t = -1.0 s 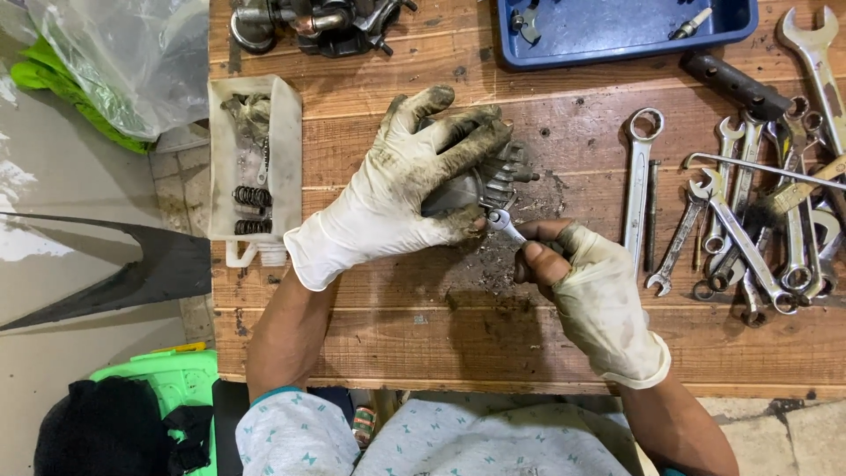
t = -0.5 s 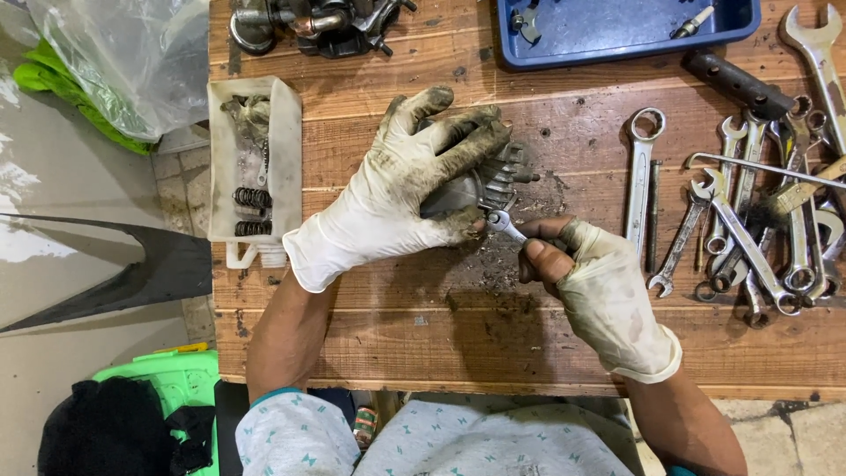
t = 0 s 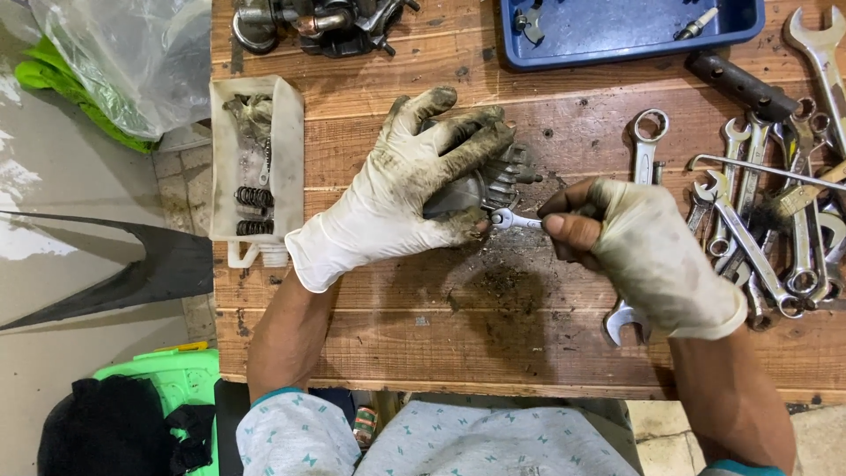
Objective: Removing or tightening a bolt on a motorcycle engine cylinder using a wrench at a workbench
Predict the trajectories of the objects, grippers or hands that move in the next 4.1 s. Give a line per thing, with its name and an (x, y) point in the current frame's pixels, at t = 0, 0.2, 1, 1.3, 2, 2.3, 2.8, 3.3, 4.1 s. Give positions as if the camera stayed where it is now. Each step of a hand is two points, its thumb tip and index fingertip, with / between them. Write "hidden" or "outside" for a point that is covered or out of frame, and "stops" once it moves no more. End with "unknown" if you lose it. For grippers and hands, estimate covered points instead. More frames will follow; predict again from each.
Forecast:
small silver combination wrench: (545, 225) (545, 224) (524, 276) (502, 275) (467, 253) (509, 266) (553, 228) (554, 244) (507, 268)
left hand: (477, 209)/(504, 137) (479, 216)/(507, 138) (492, 198)/(504, 135) (491, 200)/(502, 132) (489, 204)/(504, 129) (491, 218)/(503, 134) (487, 212)/(502, 135) (492, 201)/(502, 135) (493, 203)/(501, 133)
right hand: (543, 225)/(543, 220) (548, 225)/(555, 229) (524, 275)/(519, 265) (502, 272)/(498, 268) (459, 249)/(470, 251) (508, 267)/(509, 242) (572, 229)/(569, 228) (565, 261)/(554, 233) (509, 273)/(506, 267)

